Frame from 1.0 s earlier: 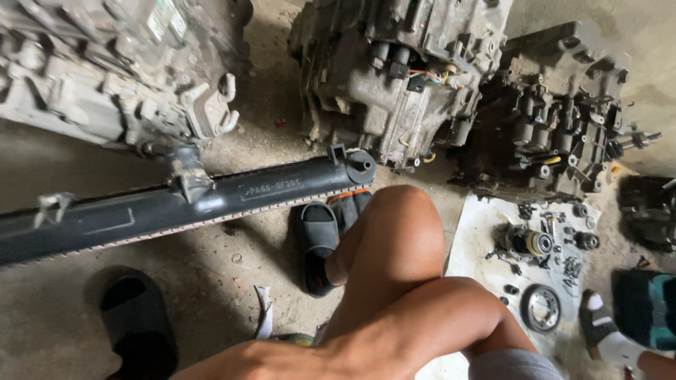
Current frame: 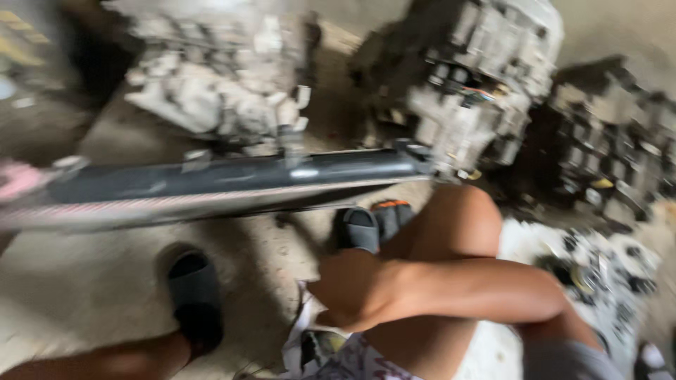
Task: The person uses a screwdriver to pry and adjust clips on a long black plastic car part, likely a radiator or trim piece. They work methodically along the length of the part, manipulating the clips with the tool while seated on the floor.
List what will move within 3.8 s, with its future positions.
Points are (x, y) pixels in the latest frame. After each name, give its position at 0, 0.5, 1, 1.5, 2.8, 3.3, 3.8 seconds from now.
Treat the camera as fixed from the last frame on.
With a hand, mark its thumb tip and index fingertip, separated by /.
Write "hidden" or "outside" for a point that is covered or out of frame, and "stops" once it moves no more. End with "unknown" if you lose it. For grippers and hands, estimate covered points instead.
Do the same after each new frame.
car radiator with black plastic tank: (185, 190) (163, 196) (153, 192) (157, 182) (165, 180) stops
orange and black pliers: hidden outside outside (250, 288) (299, 256) stops
left hand: outside outside outside (244, 297)/(246, 229) (315, 294)/(294, 245) stops
right hand: (316, 322)/(320, 291) (254, 150)/(306, 120) (229, 126)/(268, 102) (242, 128)/(274, 112) (255, 138)/(284, 127) (254, 139)/(286, 136) (254, 140)/(285, 136)

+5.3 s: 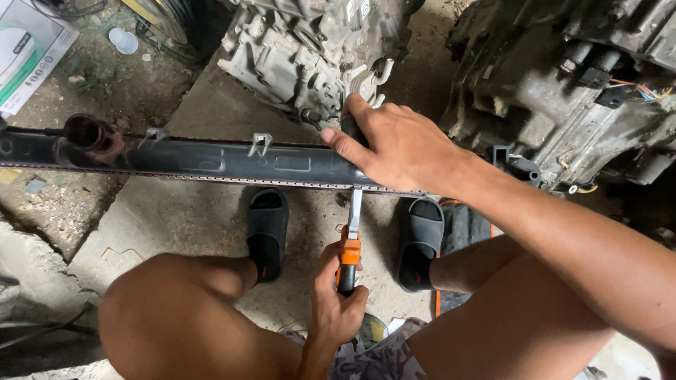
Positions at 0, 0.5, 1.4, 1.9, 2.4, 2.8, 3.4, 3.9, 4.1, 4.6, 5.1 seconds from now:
orange and black pliers: (351, 250) (352, 248) (353, 248) (370, 254) (380, 251) (381, 252) (391, 255) (382, 257) stops
left hand: (356, 288)/(357, 254) (357, 284)/(359, 250) (363, 287)/(366, 287) (372, 293)/(390, 275) (380, 290)/(394, 277) (384, 287)/(391, 281) (403, 290)/(403, 286) (388, 296)/(402, 280) (389, 294)/(403, 278) (388, 288)/(398, 253) (386, 291)/(394, 247)

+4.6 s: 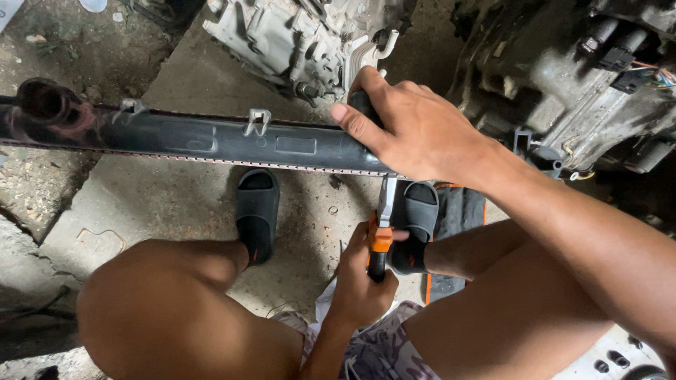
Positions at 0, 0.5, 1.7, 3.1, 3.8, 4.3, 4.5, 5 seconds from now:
left hand: (387, 273)/(399, 238) (385, 275)/(393, 231) (377, 283)/(373, 242) (372, 289)/(359, 221) (372, 284)/(360, 219) (371, 278)/(367, 230) (370, 283)/(367, 239) (374, 292)/(370, 244)

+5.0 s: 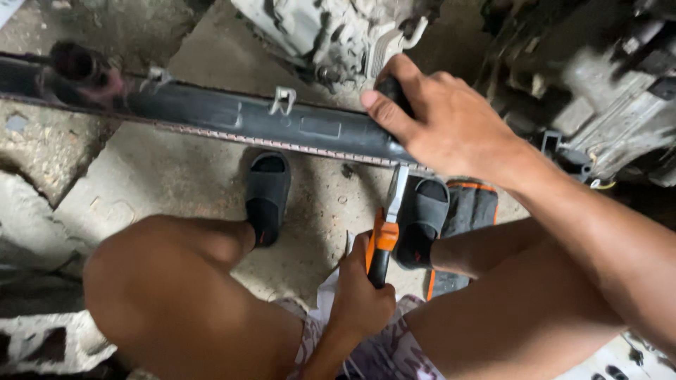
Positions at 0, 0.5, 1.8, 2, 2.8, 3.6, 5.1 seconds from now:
orange and black pliers: (387, 232) (393, 233) (355, 221) (352, 217) (350, 215) (350, 215) (344, 224)
left hand: (381, 284)/(381, 236) (395, 282)/(389, 224) (358, 268)/(343, 199) (355, 266)/(340, 195) (348, 254)/(339, 192) (347, 254)/(341, 198) (350, 278)/(349, 226)

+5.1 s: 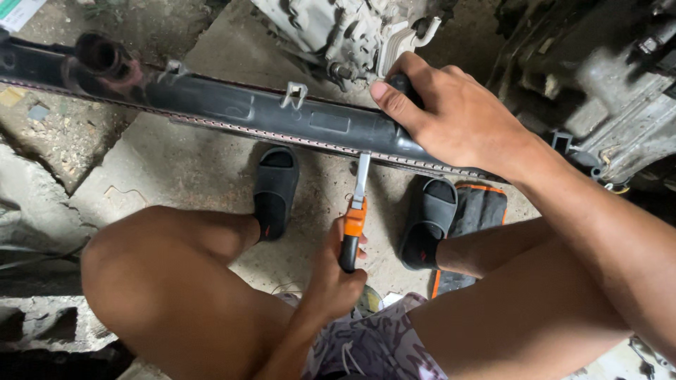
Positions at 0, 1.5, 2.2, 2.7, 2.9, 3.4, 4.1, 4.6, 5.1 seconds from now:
car radiator with black plastic tank: (271, 116) (275, 118) (273, 118) (275, 116) (275, 115) (274, 113) (274, 114) (282, 119) (285, 119)
orange and black pliers: (354, 220) (349, 213) (347, 213) (340, 213) (341, 213) (355, 238) (404, 257) (370, 236) (361, 234)
left hand: (358, 273)/(358, 222) (350, 251)/(346, 199) (348, 252)/(352, 224) (338, 256)/(339, 246) (340, 260)/(340, 244) (357, 295)/(364, 249) (380, 332)/(386, 261) (274, 157)/(283, 67) (254, 129)/(273, 94)
right hand: (377, 87)/(403, 84) (378, 88)/(401, 90) (375, 92)/(399, 88) (372, 90)/(397, 92) (374, 99)/(401, 92) (377, 88)/(417, 61) (367, 299)/(373, 263) (347, 279)/(357, 269) (345, 272)/(339, 243)

